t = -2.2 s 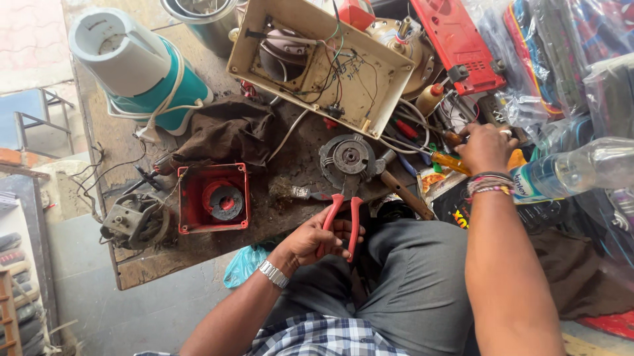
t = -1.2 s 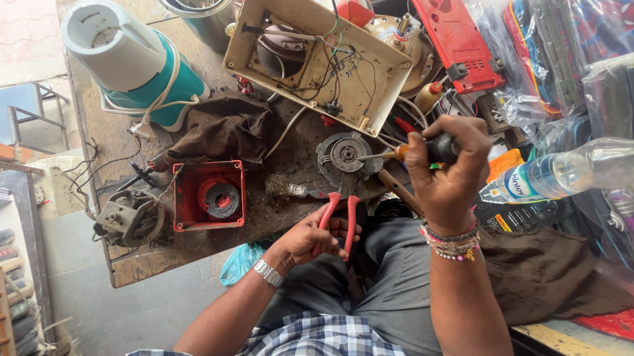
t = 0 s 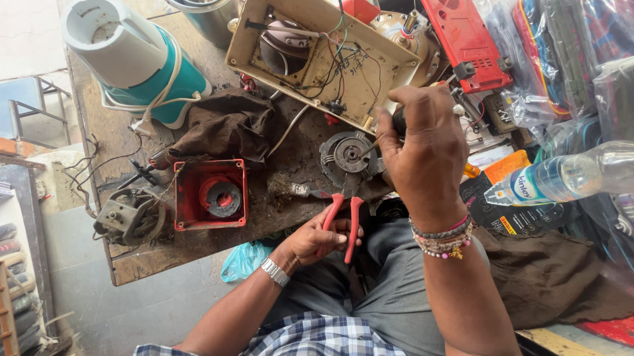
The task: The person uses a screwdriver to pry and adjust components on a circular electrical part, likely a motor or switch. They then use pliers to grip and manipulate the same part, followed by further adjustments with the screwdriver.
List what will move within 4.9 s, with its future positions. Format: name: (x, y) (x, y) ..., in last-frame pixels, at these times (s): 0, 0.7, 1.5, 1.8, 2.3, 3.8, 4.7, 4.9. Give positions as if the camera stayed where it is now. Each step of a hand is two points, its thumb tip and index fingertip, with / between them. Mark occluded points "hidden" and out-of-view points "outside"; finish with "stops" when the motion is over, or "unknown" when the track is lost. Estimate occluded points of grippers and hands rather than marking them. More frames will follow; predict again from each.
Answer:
left hand: (342, 242)/(354, 202) (344, 234)/(349, 202) (339, 233)/(352, 201) (340, 231)/(353, 200) (345, 228)/(350, 200) stops
right hand: (378, 111)/(396, 93) (383, 99)/(383, 104) (405, 88)/(404, 98) (403, 87)/(403, 96) (407, 86)/(408, 93) (400, 106)/(397, 113) (399, 102)/(400, 98) (375, 95)/(381, 106)

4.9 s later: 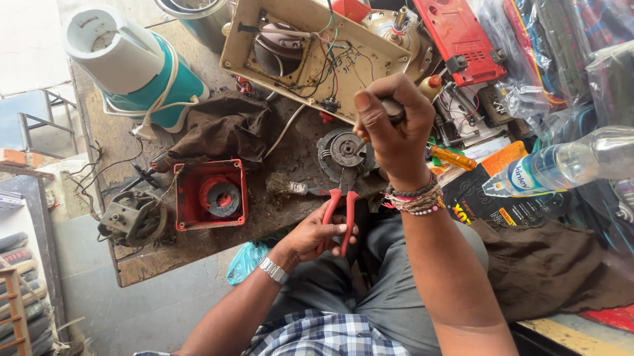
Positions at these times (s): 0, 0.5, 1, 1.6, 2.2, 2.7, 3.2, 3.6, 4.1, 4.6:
left hand: (346, 226)/(351, 198) (341, 231)/(353, 200) (342, 227)/(353, 200) (339, 232)/(353, 200) (338, 233)/(354, 201) stops
right hand: (362, 96)/(369, 107) (368, 95)/(378, 102) (379, 98)/(390, 104) (392, 96)/(399, 92) (387, 99)/(399, 92) (388, 102)/(404, 96) (381, 111)/(367, 123) (382, 116)/(370, 96) (379, 106)/(375, 96) (376, 79)/(375, 87)

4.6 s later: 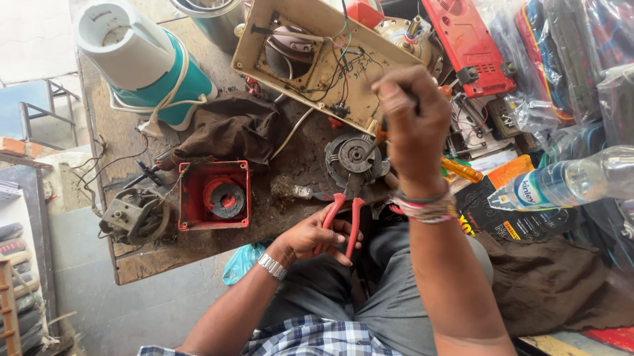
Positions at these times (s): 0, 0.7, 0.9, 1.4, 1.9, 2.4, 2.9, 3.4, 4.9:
red-handled pliers: (347, 209) (348, 208) (347, 207) (348, 207) (348, 207) (348, 208) (344, 209) (308, 213) (346, 216)
black and amber handled screwdriver: (385, 132) (393, 128) (389, 134) (390, 135) (386, 125) (389, 125) (394, 126) (453, 141) (397, 149)
left hand: (340, 240)/(354, 202) (345, 227)/(352, 204) (346, 227)/(352, 204) (347, 225)/(352, 203) (347, 224)/(353, 205) (347, 225)/(354, 206) (343, 224)/(349, 206) (308, 231)/(316, 206) (346, 247)/(355, 210)
right hand: (393, 86)/(391, 93) (405, 82)/(394, 87) (396, 103)/(397, 99) (384, 106)/(392, 95) (386, 84)/(386, 89) (397, 91)/(405, 85) (403, 76)/(403, 79) (537, 117)/(516, 112) (377, 160)/(377, 127)

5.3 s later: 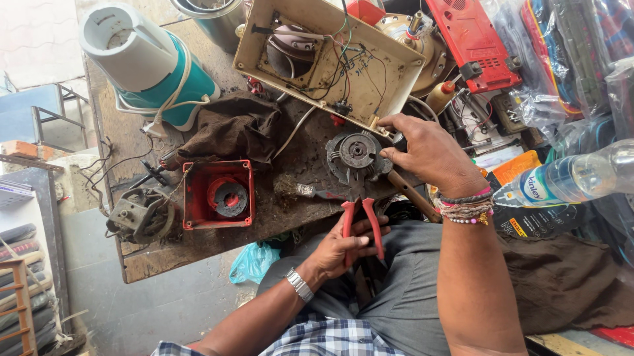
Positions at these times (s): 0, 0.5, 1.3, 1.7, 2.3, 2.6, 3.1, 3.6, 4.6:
black and amber handled screwdriver: (401, 144) (437, 166) (434, 172) (435, 172) (435, 172) (435, 171) (432, 171) (434, 172) (429, 177)
right hand: (382, 155)/(383, 121) (359, 171)/(346, 136) (356, 170)/(350, 137) (355, 170)/(350, 136) (356, 170)/(351, 137) (356, 168)/(351, 136) (354, 169)/(351, 136) (355, 169)/(350, 136) (347, 170)/(353, 143)

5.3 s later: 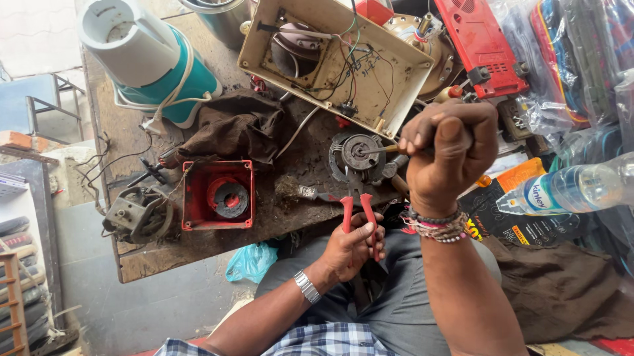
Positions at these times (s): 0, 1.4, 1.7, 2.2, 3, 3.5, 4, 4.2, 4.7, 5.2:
black and amber handled screwdriver: (410, 146) (384, 130) (385, 142) (378, 128) (408, 132) (398, 132) (394, 131) (365, 126) (328, 140) (413, 145)
right hand: (455, 129)/(441, 127) (423, 87)/(406, 94) (411, 116)/(404, 116) (385, 106)/(379, 107) (464, 101)/(450, 99) (442, 97)/(433, 100) (430, 95)/(425, 98) (360, 113)/(365, 106) (313, 148)/(313, 144) (378, 133)/(400, 122)

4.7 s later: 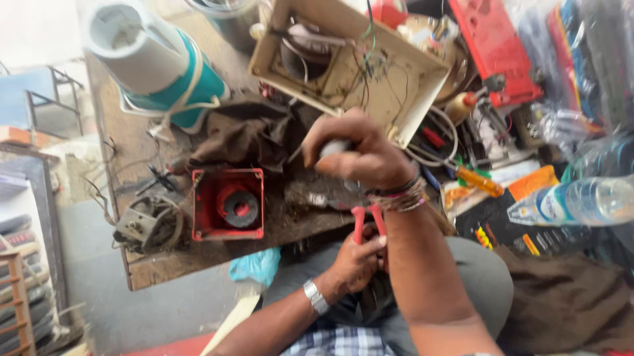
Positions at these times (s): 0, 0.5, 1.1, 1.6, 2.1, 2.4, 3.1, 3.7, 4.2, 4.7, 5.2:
red-handled pliers: (368, 218) (365, 211) (323, 228) (310, 217) (319, 222) (339, 228) (390, 206) (398, 184) (394, 183) (365, 204) (355, 220)
black and amber handled screwdriver: (338, 151) (426, 157) (441, 164) (437, 176) (427, 153) (441, 160) (436, 162) (438, 164) (436, 163) (415, 170) (446, 185)
round grey metal motor part: (363, 179) (363, 179) (355, 164) (352, 172) (379, 155) (389, 146) (376, 152) (372, 151) (370, 152) (365, 166) (361, 170)
left hand: (383, 238)/(389, 228) (374, 230)/(378, 213) (328, 252)/(331, 224) (314, 239)/(318, 215) (321, 246)/(330, 220) (339, 259)/(352, 230) (407, 230)/(408, 202) (421, 193)/(410, 187) (415, 194)/(404, 186) (375, 226)/(374, 194) (354, 247)/(365, 211)
right hand: (323, 161)/(322, 155) (389, 145)/(413, 134) (369, 182)/(353, 148) (362, 186)/(353, 135) (395, 138)/(390, 123) (415, 130)/(406, 118) (401, 142)/(405, 118) (404, 135)/(410, 120) (400, 140)/(406, 122) (378, 167)/(387, 131) (370, 188)/(371, 146)

